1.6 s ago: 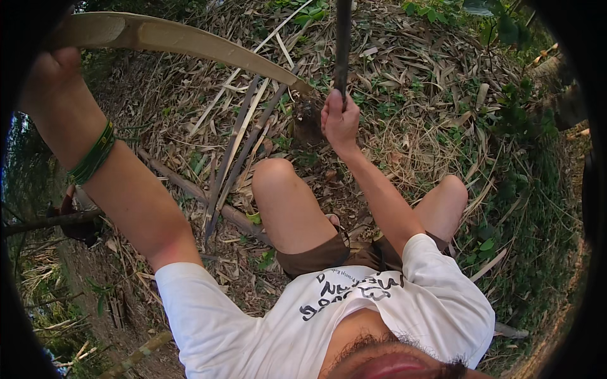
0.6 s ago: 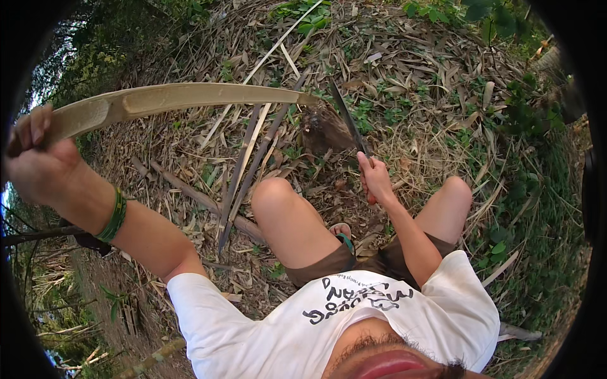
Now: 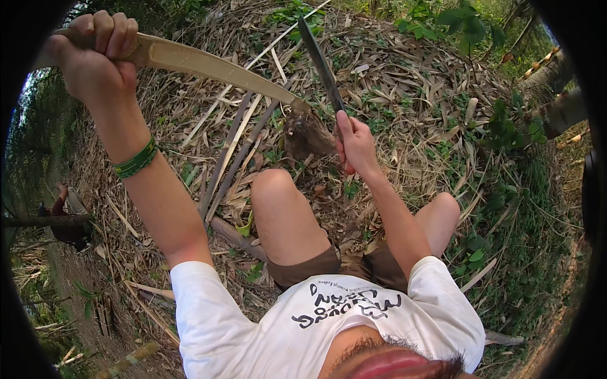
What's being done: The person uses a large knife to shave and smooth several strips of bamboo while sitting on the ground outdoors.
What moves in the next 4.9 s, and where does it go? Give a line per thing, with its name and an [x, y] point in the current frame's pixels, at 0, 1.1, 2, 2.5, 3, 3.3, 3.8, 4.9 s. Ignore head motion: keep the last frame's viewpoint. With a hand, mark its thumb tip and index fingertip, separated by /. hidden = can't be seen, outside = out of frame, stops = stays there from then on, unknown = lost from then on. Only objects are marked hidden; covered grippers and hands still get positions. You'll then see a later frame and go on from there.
long bamboo strip: [161, 53] [157, 46] [164, 52] [157, 65] [172, 45] [176, 38] [171, 56] [165, 62]
large knife with red handle: [327, 83] [300, 116] [306, 112] [346, 44] [304, 71] [337, 72] [319, 57] [313, 126]
right hand: [342, 112]/[341, 135] [314, 133]/[317, 156] [311, 127]/[314, 146] [342, 69]/[326, 92] [318, 96]/[318, 121] [321, 109]/[319, 126] [325, 79]/[319, 103] [315, 137]/[320, 154]

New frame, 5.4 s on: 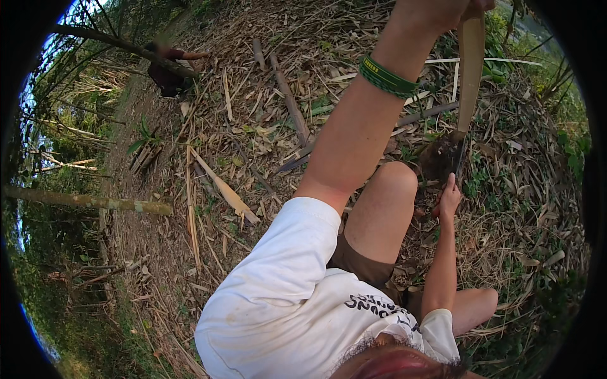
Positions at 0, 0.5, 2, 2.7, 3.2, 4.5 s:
long bamboo strip: [471, 36] [473, 35] [468, 32] [463, 24] [465, 24] [454, 26]

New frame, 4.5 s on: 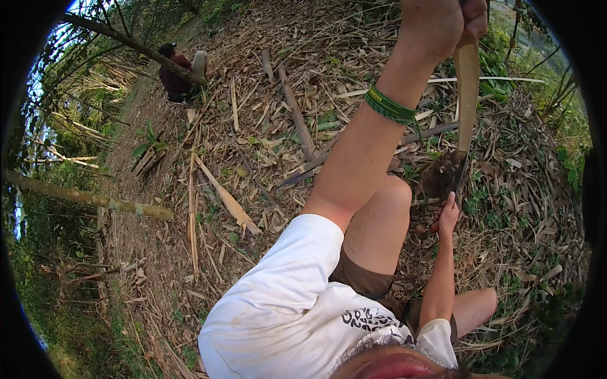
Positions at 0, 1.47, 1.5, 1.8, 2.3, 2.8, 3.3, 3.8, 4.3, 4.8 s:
long bamboo strip: [467, 57] [444, 41] [442, 41] [445, 35] [461, 46] [475, 47] [494, 65] [419, 47] [345, 177] [389, 92]
large knife with red handle: [459, 178] [460, 173] [461, 174] [469, 193] [517, 154] [498, 152] [477, 159] [457, 187] stops
right hand: [453, 192]/[444, 206] [457, 190]/[446, 202] [458, 192]/[447, 204] [459, 207]/[449, 216] [504, 173]/[490, 178] [487, 180]/[472, 190] [470, 182]/[456, 195] [449, 204]/[439, 216] [448, 207]/[437, 218] [453, 205]/[442, 220]

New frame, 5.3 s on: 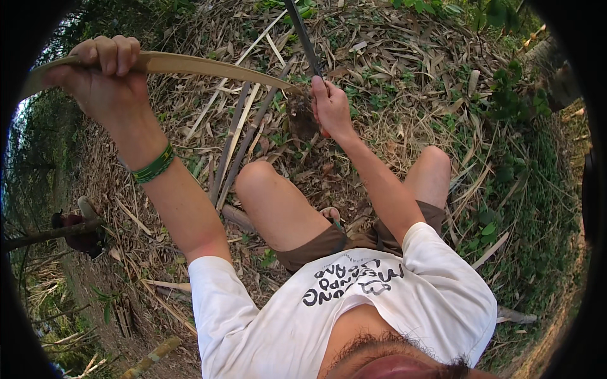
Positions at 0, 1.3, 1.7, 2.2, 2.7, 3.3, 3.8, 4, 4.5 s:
long bamboo strip: [156, 63] [158, 48] [157, 47] [150, 59] [153, 60] [159, 50] [166, 48] [150, 63] [155, 54]
large knife with red handle: [309, 52] [304, 76] [302, 81] [289, 66] [301, 49] [304, 83] [317, 93] [304, 58] [303, 64]
left hand: [40, 102]/[93, 63] [50, 68]/[102, 36] [51, 75]/[98, 44] [49, 81]/[96, 48] [50, 83]/[96, 51] [52, 75]/[103, 43] [55, 68]/[105, 39] [47, 89]/[95, 57] [51, 72]/[102, 44]
right hand: [315, 82]/[314, 101] [313, 101]/[313, 120] [310, 99]/[310, 119] [303, 88]/[306, 108] [304, 79]/[303, 98] [311, 99]/[313, 118] [317, 103]/[317, 123] [310, 89]/[308, 108] [306, 92]/[306, 108]

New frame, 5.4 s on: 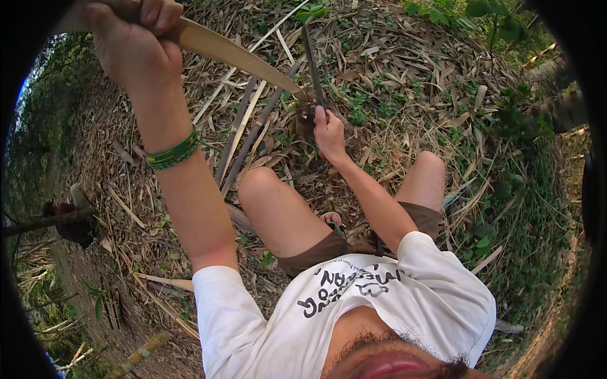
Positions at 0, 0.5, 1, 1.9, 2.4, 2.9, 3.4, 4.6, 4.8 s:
long bamboo strip: [192, 37] [144, 48] [170, 34] [190, 24] [180, 26] [166, 33] [171, 29] [173, 36] [177, 32]
large knife with red handle: [316, 81] [334, 99] [338, 93] [313, 69] [316, 67] [316, 66] [318, 70] [321, 52] [313, 86]
right hand: [319, 110]/[318, 126] [341, 120]/[340, 140] [348, 117]/[347, 137] [322, 95]/[325, 118] [326, 92]/[324, 115] [330, 94]/[326, 115] [320, 101]/[321, 120] [326, 86]/[323, 106] [324, 98]/[327, 119]

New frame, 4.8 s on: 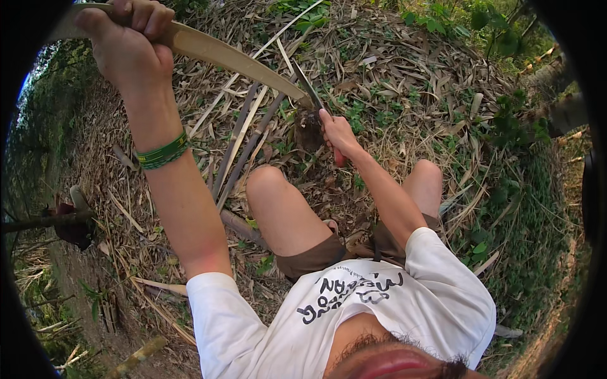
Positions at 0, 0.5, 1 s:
long bamboo strip: [184, 40] [175, 47] [174, 50]
large knife with red handle: [313, 95] [316, 84] [308, 63]
left hand: [75, 26]/[125, 15] [68, 38]/[116, 26] [66, 38]/[111, 31]
right hand: [323, 107]/[326, 128] [327, 105]/[325, 126] [318, 94]/[317, 116]

